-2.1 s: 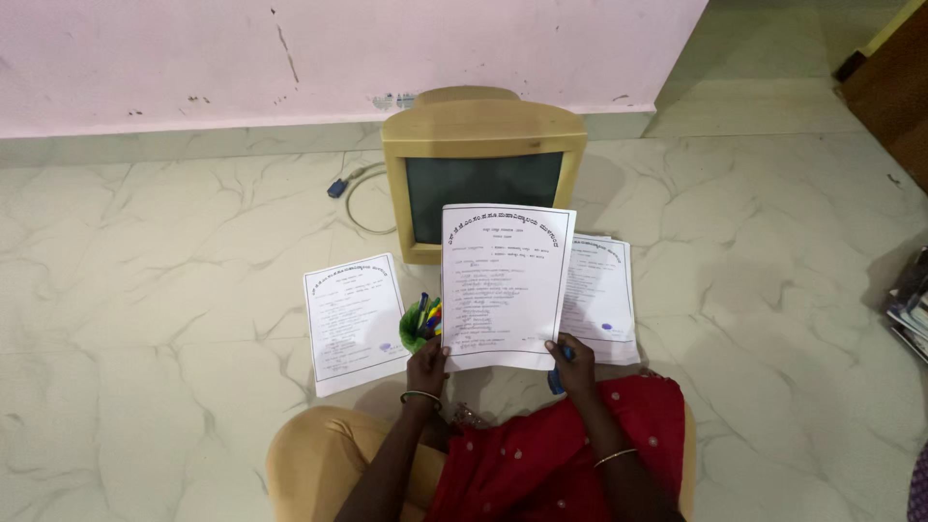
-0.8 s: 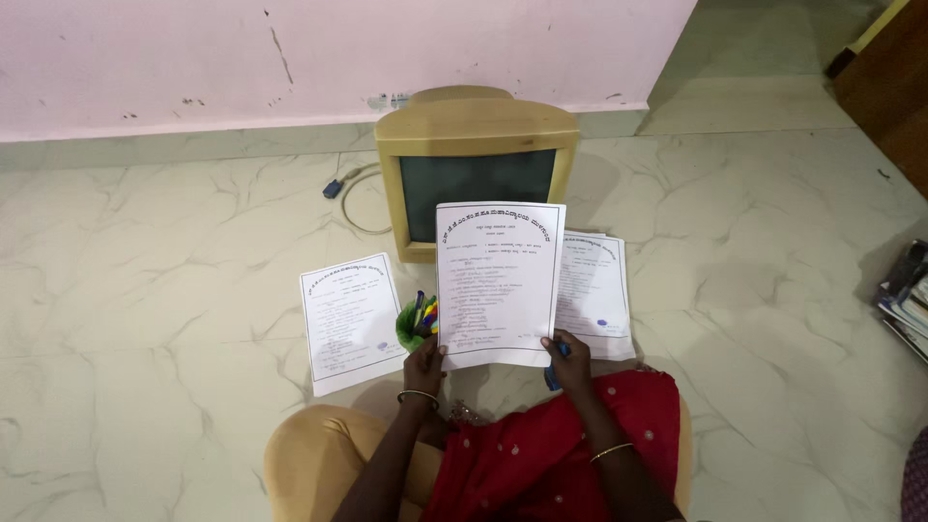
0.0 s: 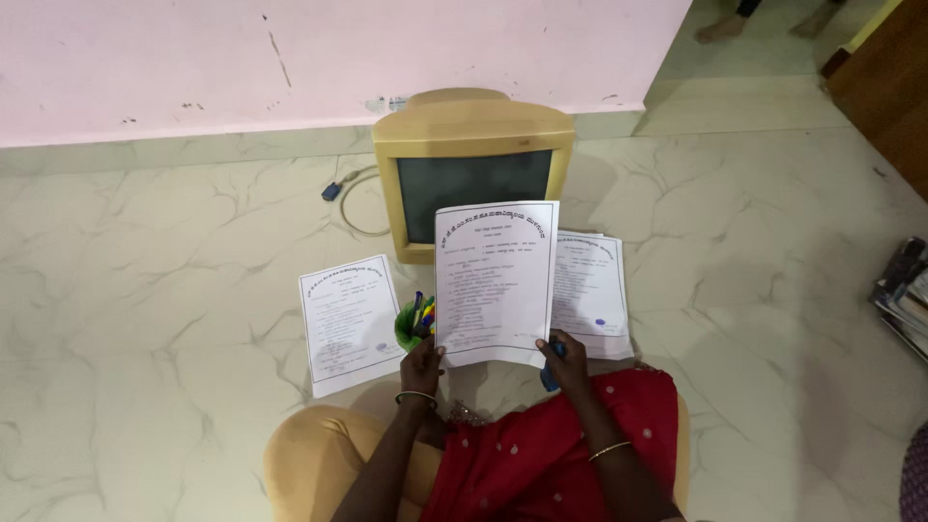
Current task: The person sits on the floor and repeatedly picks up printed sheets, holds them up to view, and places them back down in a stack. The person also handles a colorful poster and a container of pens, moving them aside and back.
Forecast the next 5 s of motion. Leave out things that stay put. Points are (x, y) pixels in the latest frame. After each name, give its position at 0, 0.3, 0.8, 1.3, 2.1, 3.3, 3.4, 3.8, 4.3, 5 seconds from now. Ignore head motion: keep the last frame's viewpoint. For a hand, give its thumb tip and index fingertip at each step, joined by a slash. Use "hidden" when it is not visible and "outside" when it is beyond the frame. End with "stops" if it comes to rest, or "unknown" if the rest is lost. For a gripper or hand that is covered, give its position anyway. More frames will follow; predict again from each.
white printed sheet: (494, 284) (493, 283) (487, 276) (503, 267) (492, 244) (514, 253) (519, 253) (526, 259) (527, 316) (487, 372)
blue rubber stamp: (550, 371) (547, 371) (555, 368) (581, 360) (577, 348) (563, 348) (563, 350) (551, 353) (546, 363) hidden
left hand: (441, 348)/(437, 335) (438, 346)/(432, 334) (438, 346)/(435, 331) (461, 340)/(457, 323) (448, 323)/(438, 307) (448, 325)/(443, 311) (450, 324)/(444, 309) (452, 325)/(448, 316) (434, 339)/(427, 327) (438, 359)/(435, 354)
right hand: (537, 341)/(539, 339) (536, 344)/(537, 338) (546, 336)/(546, 334) (563, 332)/(566, 322) (564, 319)/(567, 308) (555, 320)/(557, 318) (555, 321)/(556, 320) (544, 322)/(548, 326) (541, 324)/(543, 322) (529, 343)/(526, 323)

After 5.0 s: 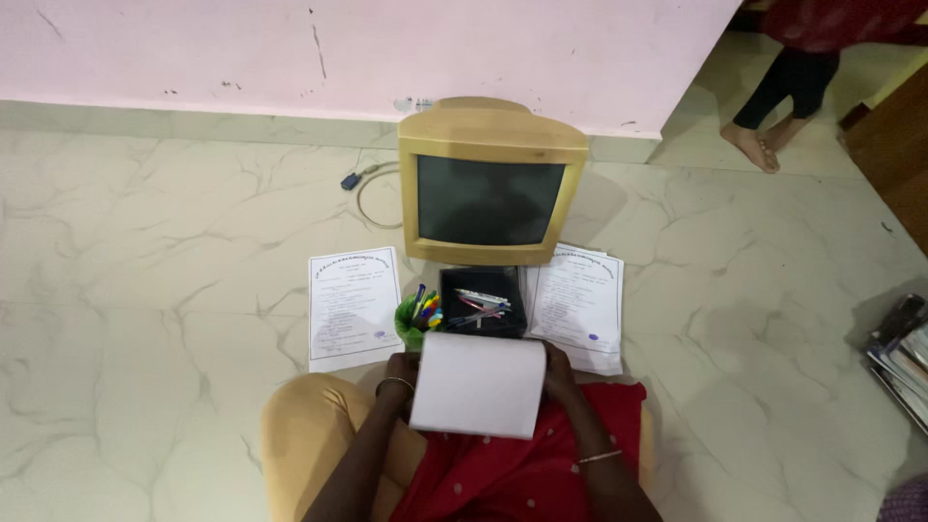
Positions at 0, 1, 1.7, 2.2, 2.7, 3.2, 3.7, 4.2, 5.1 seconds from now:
white printed sheet: (480, 383) (482, 272) (486, 281) (485, 282) (485, 279) (483, 280) (476, 287) (475, 283) (475, 277)
left hand: (433, 364)/(431, 359) (430, 339)/(426, 329) (433, 345)/(430, 333) (432, 345)/(429, 334) (432, 344)/(426, 332) (430, 347)/(425, 339) (427, 350)/(419, 343) (427, 349)/(419, 342) (427, 341)/(419, 334)
right hand: (524, 359)/(524, 339) (532, 336)/(537, 329) (533, 342)/(537, 335) (531, 340)/(534, 331) (532, 338)/(536, 332) (531, 342)/(536, 335) (525, 346)/(530, 341) (523, 344)/(526, 340) (525, 338)/(528, 334)

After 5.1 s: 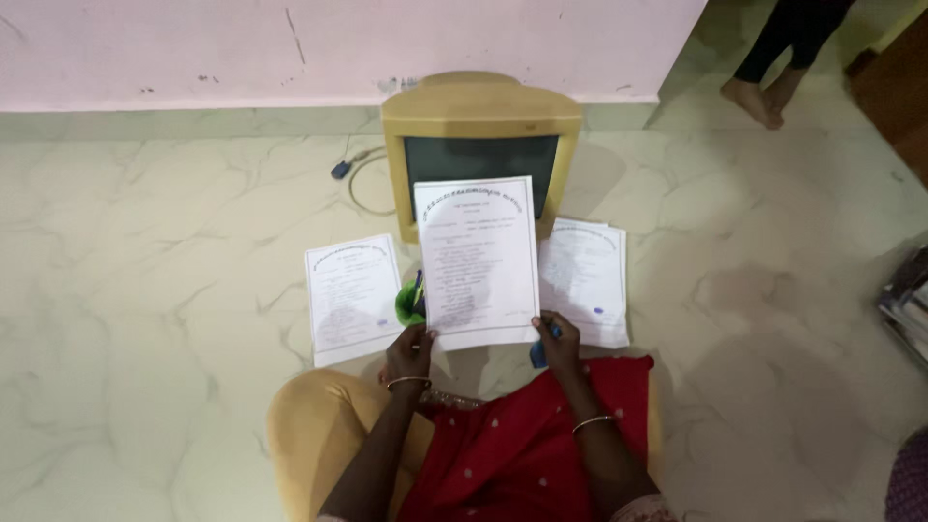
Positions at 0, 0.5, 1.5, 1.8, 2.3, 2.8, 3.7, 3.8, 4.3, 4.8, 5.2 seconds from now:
white printed sheet: (477, 262) (574, 252) (575, 299) (566, 280) stops
white printed sheet with purple seal: (355, 299) (355, 299) (355, 299) (355, 299) (355, 299) (355, 299) (336, 293) (338, 296) (333, 292) (340, 295) (276, 275)
blue rubber stamp: (541, 349) (618, 351) (622, 370) (605, 352) (574, 322) (564, 323) (563, 324) (563, 323) (558, 321) stops
left hand: (432, 332)/(424, 324) (515, 311)/(511, 289) (546, 359)/(539, 323) (489, 367)/(491, 350) (348, 329)/(316, 321) (331, 328)/(305, 331) (325, 328)/(313, 328) (319, 323)/(306, 322) (302, 315)/(296, 320) (304, 318)/(297, 317) (268, 317)/(265, 313)
right hand: (534, 320)/(536, 315) (623, 316)/(628, 313) (617, 332)/(640, 328) (623, 328)/(640, 325) (566, 319)/(572, 312) (557, 320)/(559, 315) (551, 319)/(553, 319) (550, 320)/(552, 317) stops

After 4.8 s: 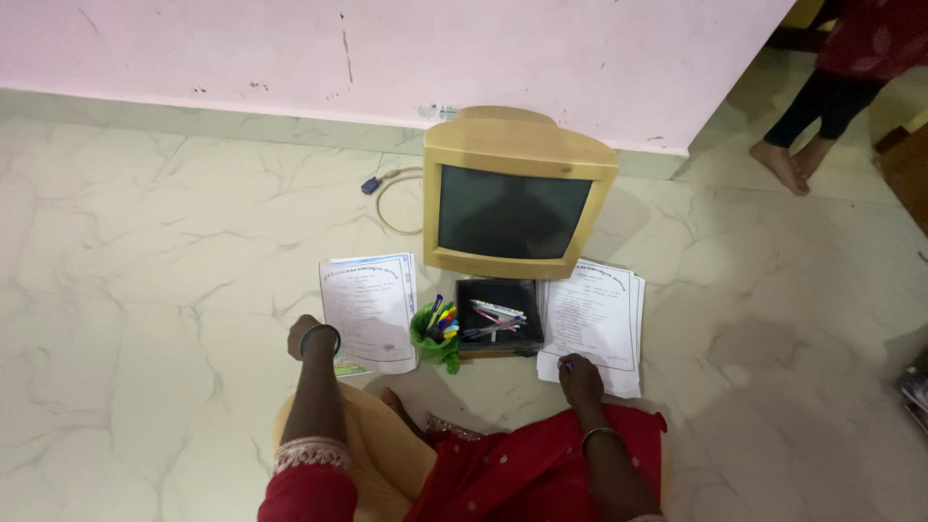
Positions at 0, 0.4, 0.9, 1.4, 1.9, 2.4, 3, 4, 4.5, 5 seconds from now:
white printed sheet with purple seal: (368, 315) (318, 288) (454, 271) (516, 287) (503, 304) (500, 300) (502, 301) (506, 297) (499, 299) (499, 302)
blue rubber stamp: (567, 367) (569, 366) (556, 382) (555, 405) (554, 404) (554, 399) (550, 400) stops
left hand: (324, 331)/(317, 330) (293, 326)/(290, 322) (386, 340)/(386, 329) (446, 340)/(441, 338) (445, 352)/(441, 344) (447, 353)/(444, 350) (449, 354)/(443, 345) (449, 345)/(444, 337) (449, 357)/(437, 336) (448, 358)/(440, 341)
right hand: (560, 361)/(561, 361) (561, 361)/(562, 359) (555, 340)/(548, 335) (568, 361)/(555, 355) (552, 369)/(548, 360) (546, 367)/(550, 360) stops

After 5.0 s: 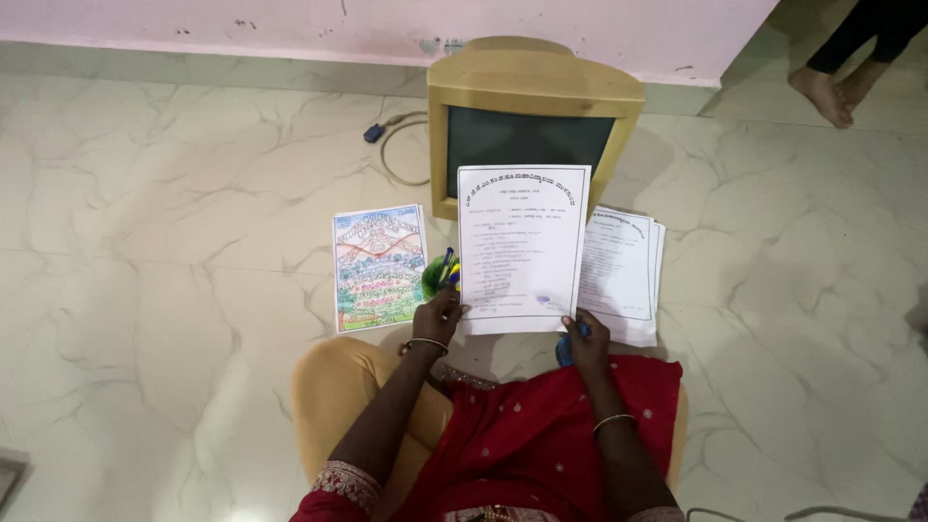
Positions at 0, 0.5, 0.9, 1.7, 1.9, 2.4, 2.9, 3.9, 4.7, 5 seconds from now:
white printed sheet with purple seal: (521, 249) (521, 246) (524, 244) (526, 242) (528, 241) (527, 242) (524, 238) (620, 218) (627, 270) (605, 273)
blue rubber stamp: (567, 348) (567, 347) (566, 346) (566, 346) (566, 346) (567, 345) (581, 343) (628, 332) (663, 351) (651, 346)
right hand: (564, 317)/(567, 310) (564, 318)/(567, 313) (565, 317)/(568, 310) (567, 316)/(570, 309) (566, 315)/(569, 308) (567, 314)/(570, 306) (572, 316)/(574, 301) (649, 303)/(648, 298) (685, 325)/(682, 313) (657, 317)/(661, 312)

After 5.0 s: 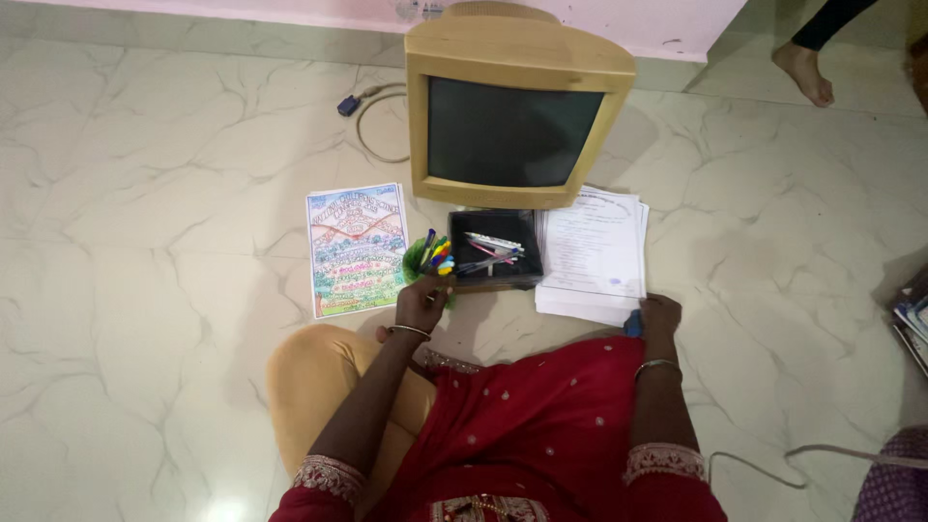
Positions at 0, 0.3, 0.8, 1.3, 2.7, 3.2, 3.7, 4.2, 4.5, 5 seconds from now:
colorful poster: (358, 251) (358, 251) (358, 251) (358, 251) (374, 167) (420, 175) (443, 180) (464, 191) stops
blue rubber stamp: (634, 323) (631, 321) (640, 323) (641, 324) (629, 299) (576, 302) (580, 301) (567, 296) (539, 305) (537, 307)
left hand: (448, 290)/(449, 277) (427, 277)/(427, 265) (350, 276)/(316, 269) (332, 282)/(307, 280) (344, 244)/(336, 237) (375, 248)/(371, 239) (403, 254)/(396, 246) (417, 258)/(415, 247) stops
right hand: (639, 295)/(643, 290) (623, 292)/(633, 298) (646, 287)/(654, 288) (646, 289)/(650, 288) (628, 264)/(632, 261) (567, 273)/(567, 270) (571, 267)/(571, 264) (552, 288)/(568, 253) (522, 301)/(535, 270) (521, 301)/(528, 271)

